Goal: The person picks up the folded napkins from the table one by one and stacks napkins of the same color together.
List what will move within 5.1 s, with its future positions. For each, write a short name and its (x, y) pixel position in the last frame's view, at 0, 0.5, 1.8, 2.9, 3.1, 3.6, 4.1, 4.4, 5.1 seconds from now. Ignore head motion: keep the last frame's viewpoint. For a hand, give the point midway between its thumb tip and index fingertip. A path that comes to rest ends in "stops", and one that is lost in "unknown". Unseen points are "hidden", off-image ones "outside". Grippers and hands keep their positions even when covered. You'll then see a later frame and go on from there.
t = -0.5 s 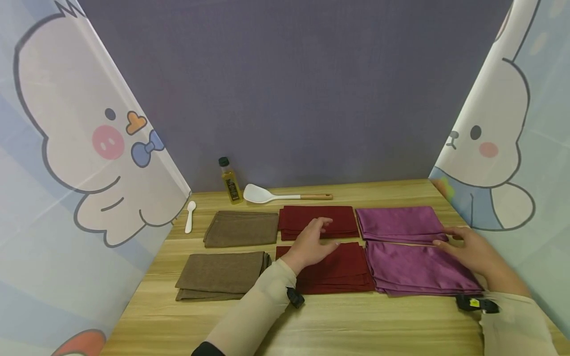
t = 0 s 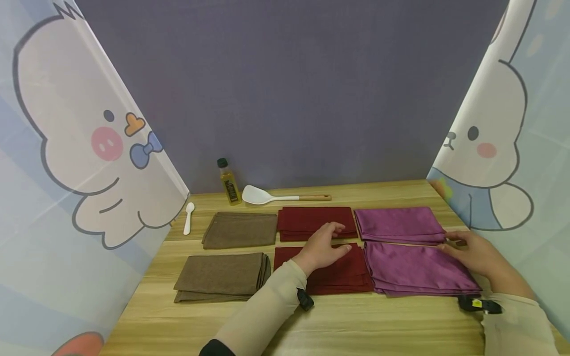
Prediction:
folded purple satin napkin: (416, 267) (416, 267) (417, 268) (417, 265) (417, 264) (417, 261) (417, 261) (418, 261) (417, 249)
left hand: (350, 240) (360, 245) (374, 253) (374, 254) (375, 251) (376, 244) (379, 247) (379, 249) (377, 239)
right hand: (449, 245) (452, 249) (450, 261) (451, 250) (454, 249) (455, 246) (456, 241) (460, 244) (463, 241)

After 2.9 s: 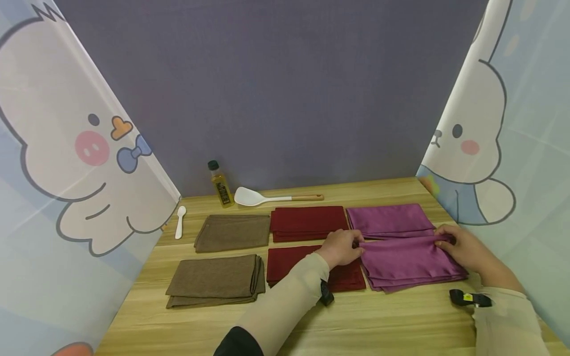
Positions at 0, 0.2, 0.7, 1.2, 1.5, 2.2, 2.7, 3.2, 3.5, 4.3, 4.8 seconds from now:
folded purple satin napkin: (409, 261) (409, 260) (408, 257) (409, 257) (410, 257) (408, 245) (403, 240) (395, 234) (393, 231) (388, 228) (388, 226)
left hand: (367, 252) (368, 249) (368, 242) (371, 245) (372, 246) (369, 236) (364, 228) (357, 222) (354, 220) (354, 220) (357, 224)
right hand: (442, 245) (444, 244) (446, 241) (447, 236) (451, 239) (453, 236) (448, 229) (439, 226) (435, 223) (427, 216) (425, 212)

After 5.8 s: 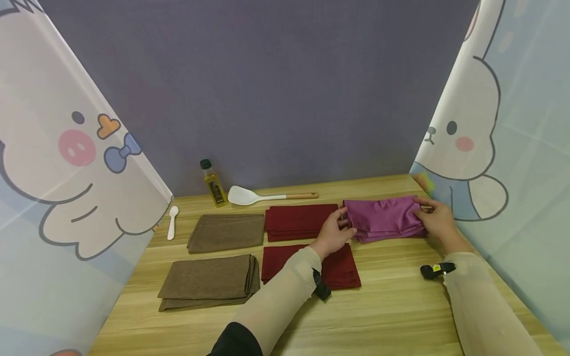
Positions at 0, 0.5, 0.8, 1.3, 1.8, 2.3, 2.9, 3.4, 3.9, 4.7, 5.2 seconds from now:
left hand: (354, 220) (356, 223) (358, 225) (360, 226) (360, 227) (358, 225) (342, 229) (324, 234) (306, 239) (278, 255) (275, 257)
right hand: (420, 206) (422, 211) (422, 210) (422, 212) (422, 212) (424, 211) (411, 210) (397, 212) (378, 217) (357, 233) (350, 241)

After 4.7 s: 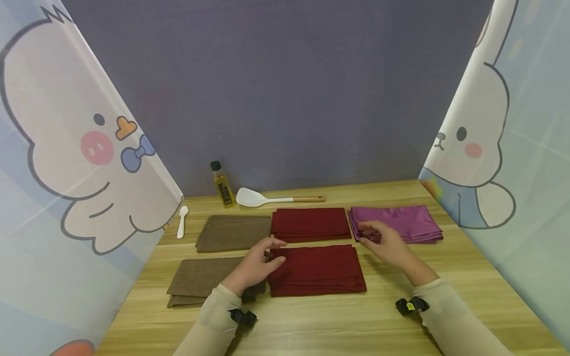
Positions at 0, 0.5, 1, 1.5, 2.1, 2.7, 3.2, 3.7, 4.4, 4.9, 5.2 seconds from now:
left hand: (284, 256) (281, 257) (283, 260) (286, 264) (286, 265) (282, 266) (282, 269) (281, 273) (280, 271) (281, 265) (281, 265)
right hand: (362, 237) (356, 244) (355, 250) (354, 255) (356, 261) (356, 264) (357, 266) (358, 267) (359, 263) (358, 258) (358, 256)

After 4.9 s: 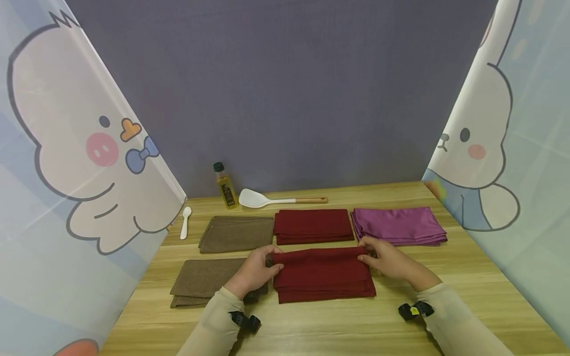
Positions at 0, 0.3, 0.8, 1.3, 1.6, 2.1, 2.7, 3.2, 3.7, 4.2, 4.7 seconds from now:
folded dark red napkin: (322, 274) (322, 272) (323, 268) (322, 266) (321, 266) (320, 266) (322, 267) (322, 264) (322, 259) (320, 253) (318, 245)
left hand: (283, 267) (283, 266) (282, 263) (280, 260) (280, 258) (280, 255) (282, 256) (281, 254) (278, 249) (275, 242) (272, 234)
right hand: (361, 260) (360, 257) (360, 252) (359, 250) (358, 250) (356, 248) (356, 249) (358, 246) (359, 241) (358, 237) (355, 228)

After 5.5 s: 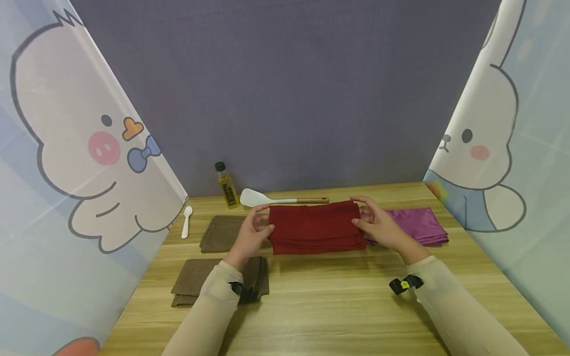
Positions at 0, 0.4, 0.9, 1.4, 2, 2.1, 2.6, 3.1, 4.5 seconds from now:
folded dark red napkin: (316, 227) (314, 221) (311, 215) (310, 216) (311, 218) stops
left hand: (270, 217) (268, 211) (265, 205) (265, 209) (269, 211) (270, 211) (274, 213) (273, 215) (276, 219)
right hand: (354, 212) (352, 204) (348, 198) (348, 200) (348, 201) (349, 201) (348, 203) (346, 207) (345, 215)

